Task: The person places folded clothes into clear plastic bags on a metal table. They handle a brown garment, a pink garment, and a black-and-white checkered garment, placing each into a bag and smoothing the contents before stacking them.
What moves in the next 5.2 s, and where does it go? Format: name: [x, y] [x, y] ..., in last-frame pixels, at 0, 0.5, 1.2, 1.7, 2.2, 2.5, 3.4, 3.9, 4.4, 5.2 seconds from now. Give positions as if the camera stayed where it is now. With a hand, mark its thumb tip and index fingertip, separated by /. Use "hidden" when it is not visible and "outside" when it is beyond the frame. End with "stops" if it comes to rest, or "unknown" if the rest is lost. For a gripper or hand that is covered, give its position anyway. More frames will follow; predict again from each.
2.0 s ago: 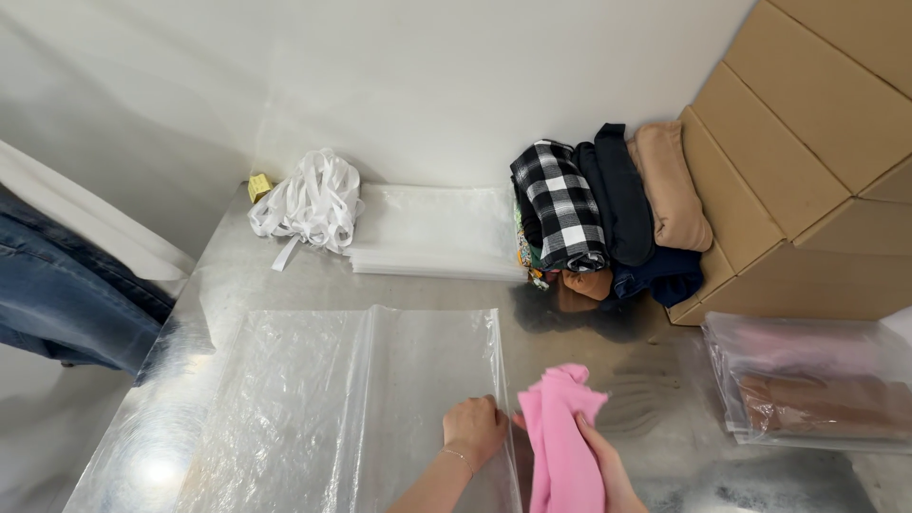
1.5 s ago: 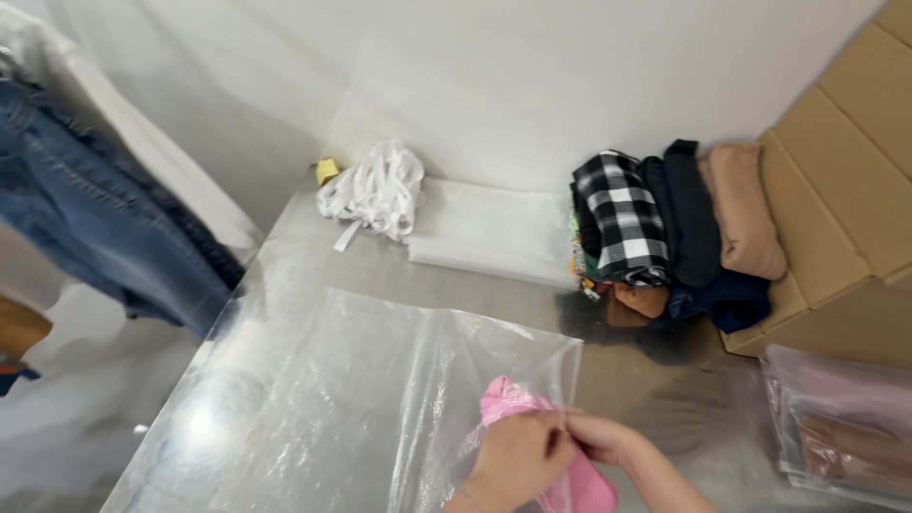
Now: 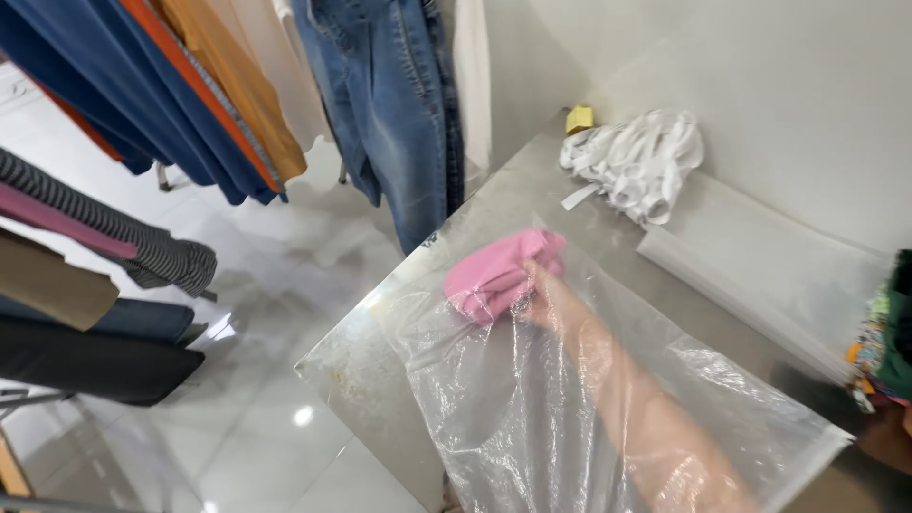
pink folded garment: [500, 274] [496, 250] [496, 250] [516, 290] [517, 299] [517, 299] [551, 433] [535, 430] [535, 434] [552, 385]
clear plastic zip bag: [584, 392] [575, 398] [559, 409] [550, 462] [537, 450] [527, 438] [521, 463] [523, 479] [526, 480] [535, 402]
right hand: [519, 243]/[512, 265] [563, 291]/[560, 282] outside outside [665, 453]/[665, 409] [639, 441]/[611, 428] [652, 484]/[678, 466] [537, 470]/[551, 420] [537, 470]/[553, 421] [668, 337]/[672, 336]

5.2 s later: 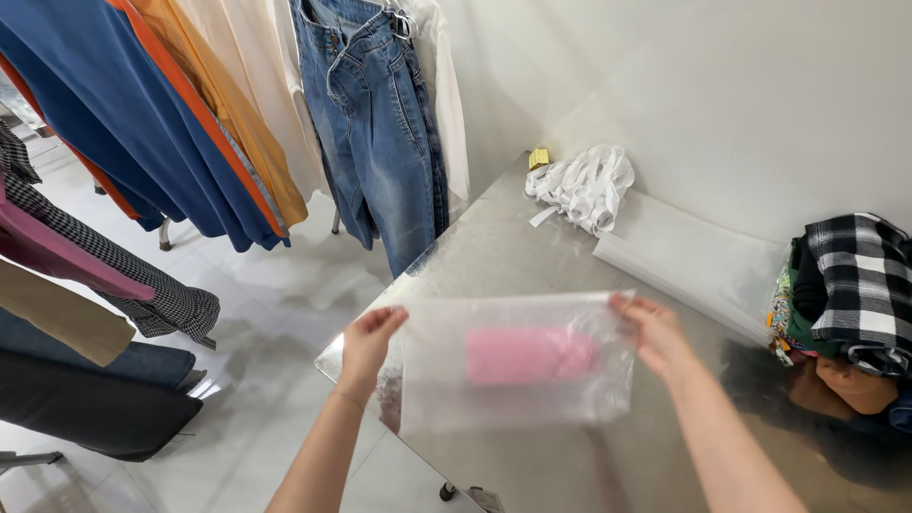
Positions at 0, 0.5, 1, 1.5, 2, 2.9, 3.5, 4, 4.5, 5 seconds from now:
pink folded garment: [530, 355] [534, 349] [538, 367] [535, 362] [532, 365] [770, 499] outside outside outside outside
clear plastic zip bag: [516, 362] [520, 379] [519, 406] [520, 402] [513, 404] outside outside outside outside outside
left hand: [411, 313]/[402, 311] [404, 419]/[414, 414] [535, 406]/[523, 358] [533, 417]/[530, 368] [432, 400]/[401, 372] [637, 468]/[627, 446] outside outside outside [753, 472]/[759, 416]
right hand: [612, 302]/[615, 302] [646, 432]/[647, 428] [543, 380]/[557, 343] [533, 400]/[541, 360] [588, 395]/[641, 375] outside outside outside outside outside

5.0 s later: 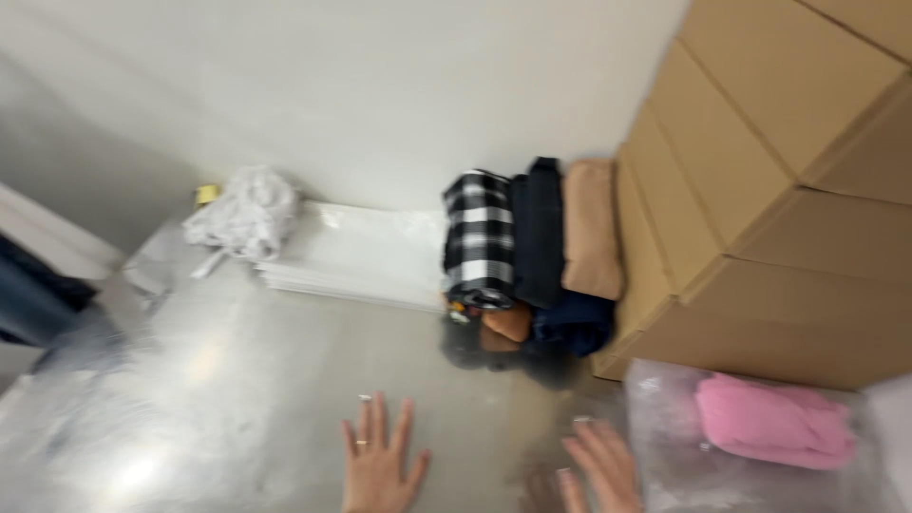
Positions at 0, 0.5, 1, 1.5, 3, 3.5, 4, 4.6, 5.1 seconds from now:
clear plastic zip bag: hidden hidden hidden [357, 251] [291, 457] [388, 390] [313, 448] [212, 429] [216, 430]
left hand: [430, 452]/[412, 400] [274, 432]/[250, 394] [261, 432]/[238, 394] [267, 431]/[242, 391] [184, 437]/[168, 411] [256, 414]/[302, 420] [184, 425]/[180, 419] [357, 505]/outside outside/[352, 502]
right hand: [573, 466]/[574, 436] [394, 340]/[407, 310] [385, 299]/[397, 289] [384, 291]/[387, 291] [398, 483]/[404, 486] [464, 488]/[465, 385] outside outside outside

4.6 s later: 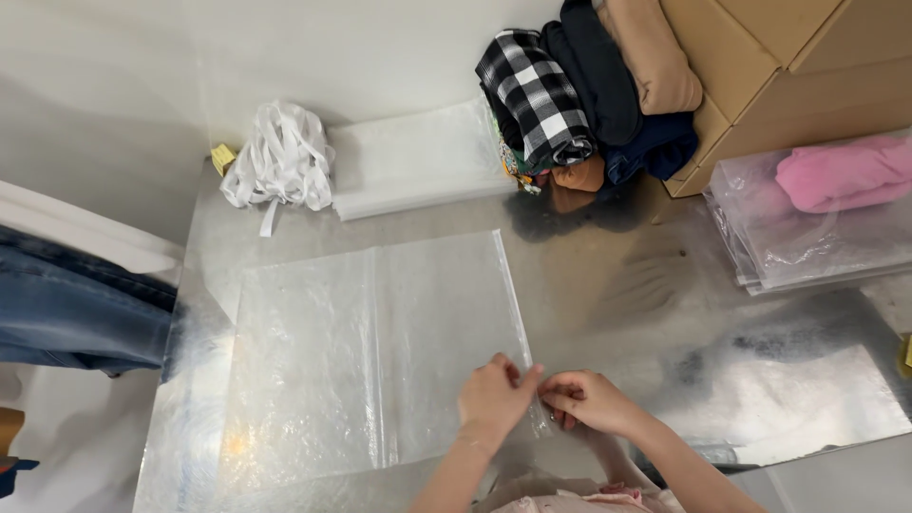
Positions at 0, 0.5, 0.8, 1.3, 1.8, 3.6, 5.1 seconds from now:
black-and-white checkered garment: [536, 97] [536, 97] [536, 97] [536, 97] [536, 97] [538, 319] [610, 335]
clear plastic zip bag: [378, 356] [388, 351] [397, 345] [383, 327] [372, 294] [349, 312] [349, 312]
left hand: [535, 367]/[514, 382] [541, 378]/[520, 372] [529, 379]/[525, 375] [517, 377]/[512, 376] [516, 382]/[516, 380] [566, 338]/[548, 312] [570, 322]/[577, 328]
right hand: [547, 397]/[545, 404] [546, 414]/[547, 406] [547, 414]/[557, 401] [522, 345]/[539, 342] [499, 240]/[513, 250] unknown

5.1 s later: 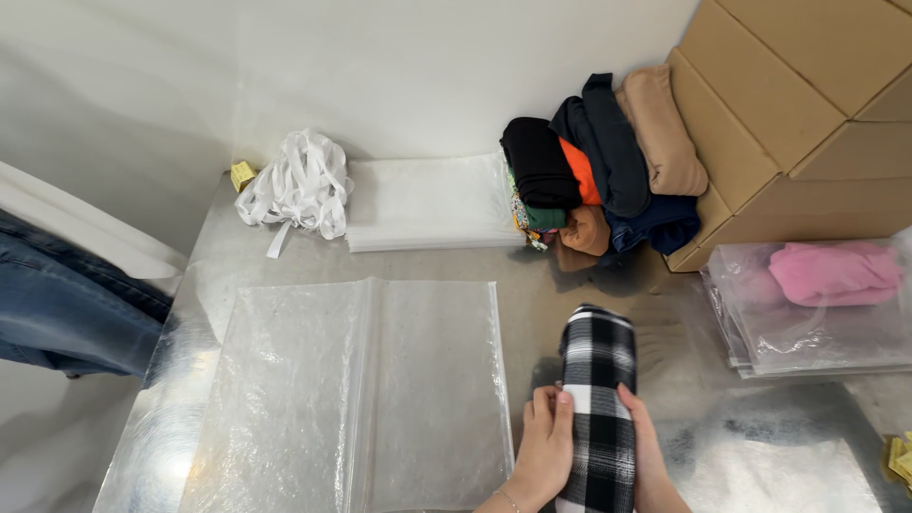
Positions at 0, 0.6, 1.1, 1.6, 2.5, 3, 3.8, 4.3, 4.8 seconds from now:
black-and-white checkered garment: [597, 410] [587, 407] [563, 442] [430, 357] [291, 375] [195, 330] [208, 347] stops
clear plastic zip bag: [359, 399] [353, 398] [346, 430] [359, 395] [301, 435] [253, 429] [286, 456] [307, 447] [318, 442]
left hand: [559, 392]/[564, 397] [491, 397]/[489, 383] [497, 411]/[503, 381] [513, 445]/[529, 412] outside outside outside outside outside
right hand: [620, 389]/[584, 395] [592, 372]/[550, 405] [521, 403]/[517, 417] [439, 328]/[426, 322] [286, 345]/[279, 353] [182, 304]/[181, 315] outside [424, 471]/[422, 475] [460, 355]/[454, 341]

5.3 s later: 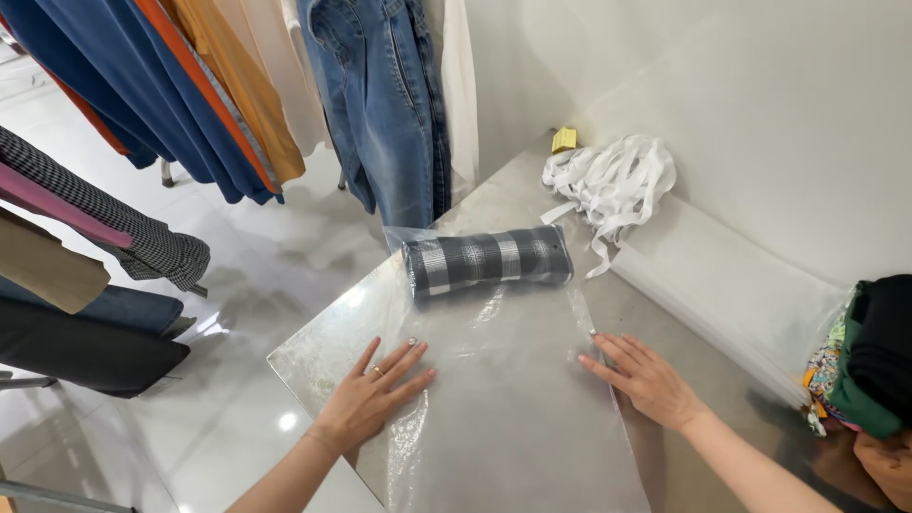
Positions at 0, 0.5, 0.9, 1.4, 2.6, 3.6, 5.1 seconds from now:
black-and-white checkered garment: [486, 259] [486, 259] [489, 273] [524, 438] [529, 424] [517, 418] [575, 443]
clear plastic zip bag: [502, 378] [487, 385] [496, 388] [513, 475] [522, 465] [512, 462] [564, 486]
left hand: [382, 393]/[435, 372] [383, 394]/[420, 369] [355, 402]/[414, 377] [396, 496]/outside [503, 478]/[493, 421] [432, 357]/[426, 370] [488, 454]/[495, 422]
right hand: [631, 362]/[582, 359] [606, 418]/[568, 389] [587, 421]/[561, 395] outside [538, 484]/[564, 438] [631, 397]/[630, 397] outside/[657, 505]

